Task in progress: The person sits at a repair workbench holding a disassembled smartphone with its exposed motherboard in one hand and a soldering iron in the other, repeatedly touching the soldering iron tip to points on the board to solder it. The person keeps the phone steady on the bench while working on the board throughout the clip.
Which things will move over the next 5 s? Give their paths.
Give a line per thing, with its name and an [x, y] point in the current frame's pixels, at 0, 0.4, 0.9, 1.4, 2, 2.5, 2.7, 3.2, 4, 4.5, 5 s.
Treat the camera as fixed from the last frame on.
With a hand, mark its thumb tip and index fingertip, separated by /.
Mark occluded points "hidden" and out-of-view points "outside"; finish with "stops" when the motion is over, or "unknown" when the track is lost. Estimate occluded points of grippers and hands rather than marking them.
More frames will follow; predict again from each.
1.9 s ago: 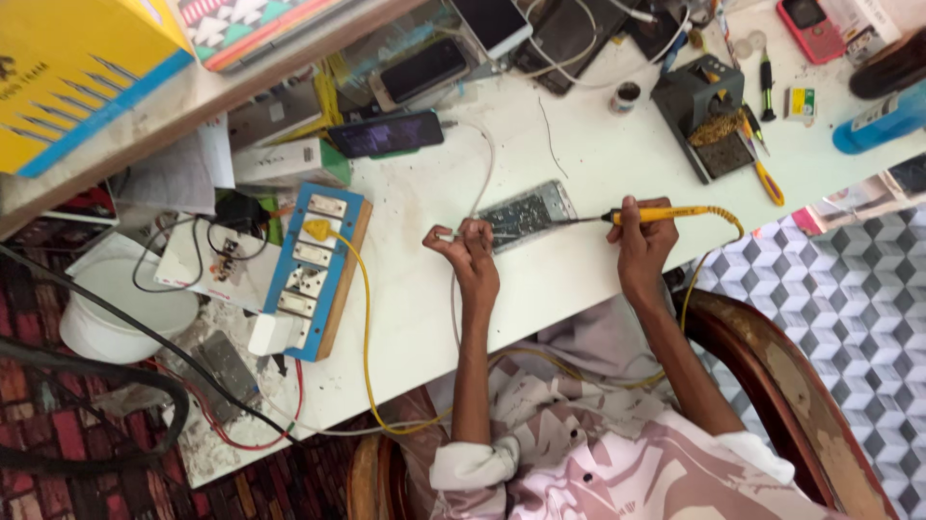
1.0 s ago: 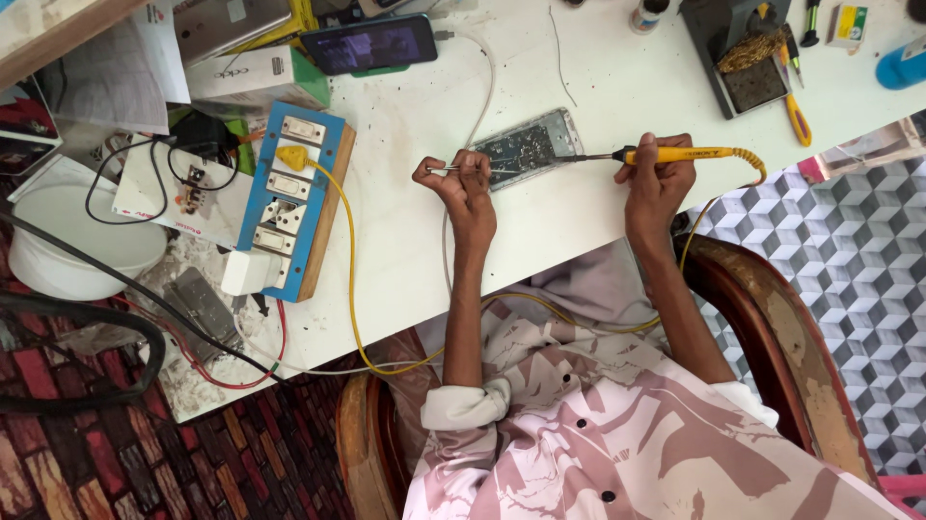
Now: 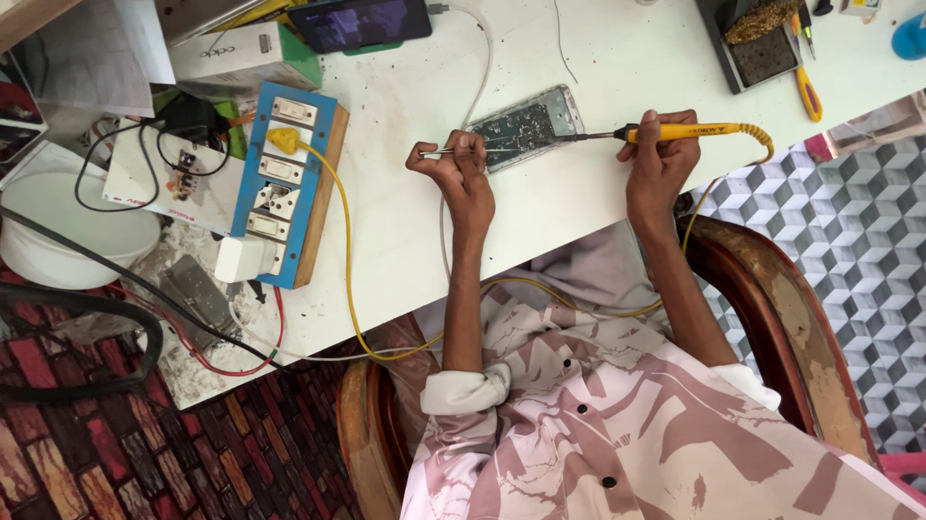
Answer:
left hand: [464, 137]/[445, 148] [464, 139]/[444, 150] [464, 138]/[444, 148] [462, 135]/[444, 145] [463, 135]/[445, 146] [465, 137]/[446, 147] [464, 136]/[446, 147] [462, 139]/[447, 148] [442, 125]/[430, 130] [445, 123]/[435, 126] [451, 129]/[441, 131]

